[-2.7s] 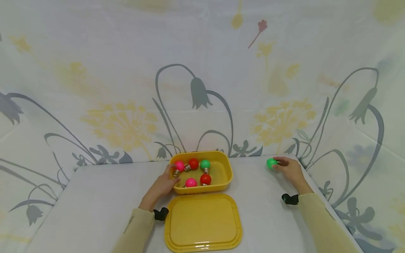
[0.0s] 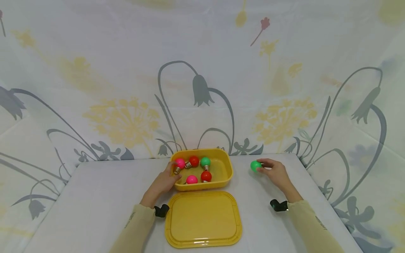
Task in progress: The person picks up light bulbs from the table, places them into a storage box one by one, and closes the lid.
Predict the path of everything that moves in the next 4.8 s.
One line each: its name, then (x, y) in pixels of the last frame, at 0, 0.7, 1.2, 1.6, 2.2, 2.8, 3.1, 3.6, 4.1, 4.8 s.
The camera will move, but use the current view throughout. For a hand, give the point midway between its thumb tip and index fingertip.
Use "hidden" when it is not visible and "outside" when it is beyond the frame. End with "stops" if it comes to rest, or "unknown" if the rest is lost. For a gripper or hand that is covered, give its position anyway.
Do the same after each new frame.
green light bulb: (256, 166) (251, 162) (244, 161) (239, 158) (234, 156) (224, 158) (220, 158) (212, 160) (210, 162) (212, 164)
right hand: (258, 164) (253, 161) (246, 160) (241, 157) (235, 155) (226, 155) (222, 155) (213, 156) (211, 158) (212, 160)

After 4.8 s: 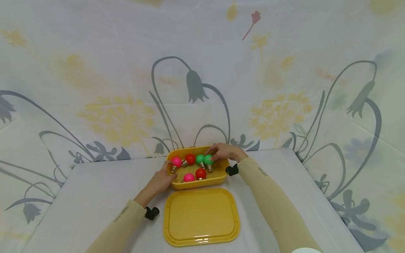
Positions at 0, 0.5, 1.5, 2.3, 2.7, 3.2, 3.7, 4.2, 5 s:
left hand: (177, 168) (177, 168) (177, 168) (177, 168) (177, 167) (175, 164) (172, 166) (171, 176) (167, 190)
right hand: (209, 158) (210, 159) (211, 156) (211, 154) (211, 155) (212, 153) (217, 155) (224, 162) (235, 181)

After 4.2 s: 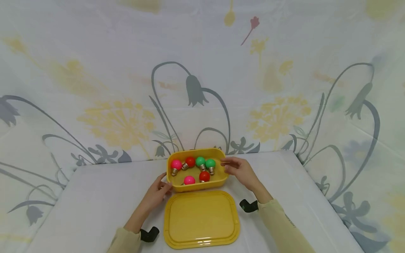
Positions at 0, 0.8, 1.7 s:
left hand: (171, 178) (168, 192) (164, 206)
right hand: (224, 164) (235, 183) (235, 206)

